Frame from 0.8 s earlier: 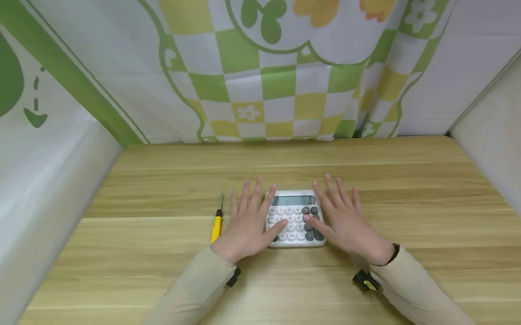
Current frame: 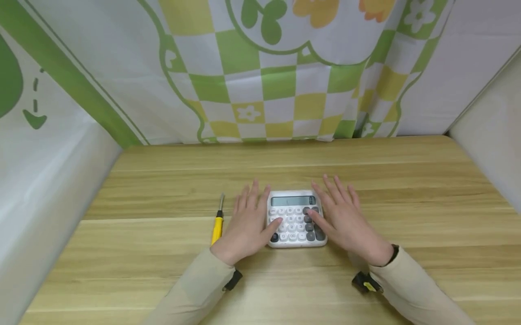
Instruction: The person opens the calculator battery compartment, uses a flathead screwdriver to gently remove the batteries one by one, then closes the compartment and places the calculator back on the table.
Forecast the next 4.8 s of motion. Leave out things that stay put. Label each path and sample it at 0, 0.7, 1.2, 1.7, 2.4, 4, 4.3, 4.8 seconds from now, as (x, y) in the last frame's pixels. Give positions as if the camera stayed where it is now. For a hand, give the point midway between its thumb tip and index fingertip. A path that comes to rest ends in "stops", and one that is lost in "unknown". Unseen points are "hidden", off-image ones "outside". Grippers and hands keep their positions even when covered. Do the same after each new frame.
white calculator: (295, 218) (295, 218) (295, 218) (294, 218) (295, 216) (289, 208) (293, 207) (296, 208)
left hand: (268, 201) (267, 207) (268, 216) (267, 214) (270, 209) unknown
right hand: (303, 197) (306, 205) (306, 210) (301, 215) (300, 213) (288, 205) (291, 204) (296, 200)

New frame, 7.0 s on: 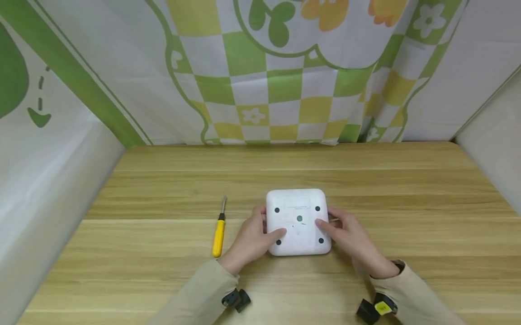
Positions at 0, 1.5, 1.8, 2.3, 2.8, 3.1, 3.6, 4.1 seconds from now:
right hand: (310, 213) (310, 214) (310, 214) (310, 215) (309, 211) (300, 211) (291, 206) (289, 202)

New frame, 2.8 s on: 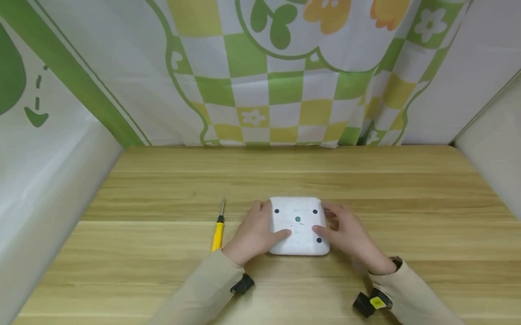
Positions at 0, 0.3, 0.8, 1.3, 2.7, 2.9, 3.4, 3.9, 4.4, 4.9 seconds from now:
white battery cover: (296, 205) (295, 205) (295, 205) (294, 205) (299, 197) (300, 196) (303, 195) (316, 193) (330, 192) (332, 194)
right hand: (308, 214) (300, 214) (290, 209) (288, 205) (286, 198) (288, 199) (291, 198) (312, 192) (326, 192) (328, 196)

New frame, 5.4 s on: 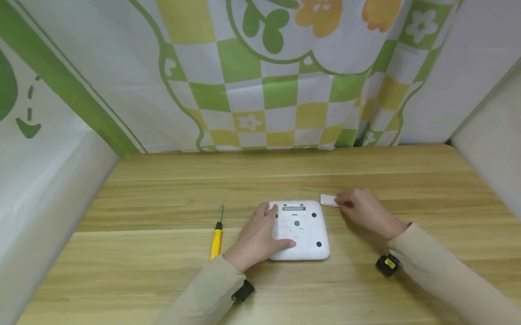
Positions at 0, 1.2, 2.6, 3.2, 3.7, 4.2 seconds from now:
left hand: (277, 222) (277, 221) (278, 221) (253, 222) (226, 221) (217, 222)
right hand: (328, 203) (307, 213) (299, 224) (299, 225) unknown

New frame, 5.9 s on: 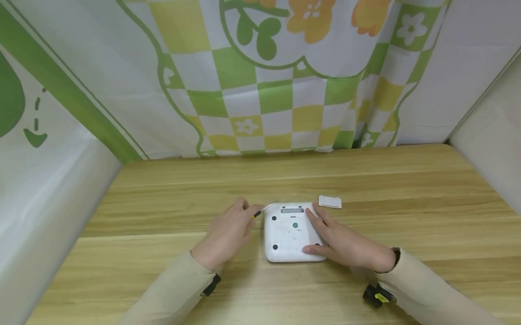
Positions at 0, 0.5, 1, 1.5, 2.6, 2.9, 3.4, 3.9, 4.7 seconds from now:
yellow-handled screwdriver: (251, 218) (257, 213) (262, 206) (259, 195) (256, 207) (256, 206) (255, 213) (266, 212) (268, 206)
small gray battery: (292, 210) (292, 210) (292, 210) (292, 210) (293, 210) (291, 208) (292, 209) (292, 209) (293, 195)
left hand: (252, 214) (251, 213) (254, 212) (264, 207) (256, 210) (255, 208) (253, 215) (265, 214) (268, 210)

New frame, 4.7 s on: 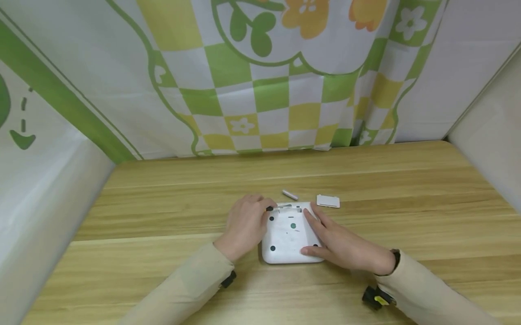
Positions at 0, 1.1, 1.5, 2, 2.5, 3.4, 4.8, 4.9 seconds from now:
yellow-handled screwdriver: (264, 210) (256, 216) (245, 226) (229, 229) (221, 233) (214, 235) stops
small gray battery: (291, 195) (313, 154) stops
left hand: (265, 211) (255, 213) (246, 217) (230, 220) (221, 223) (214, 225) (246, 216) (249, 217)

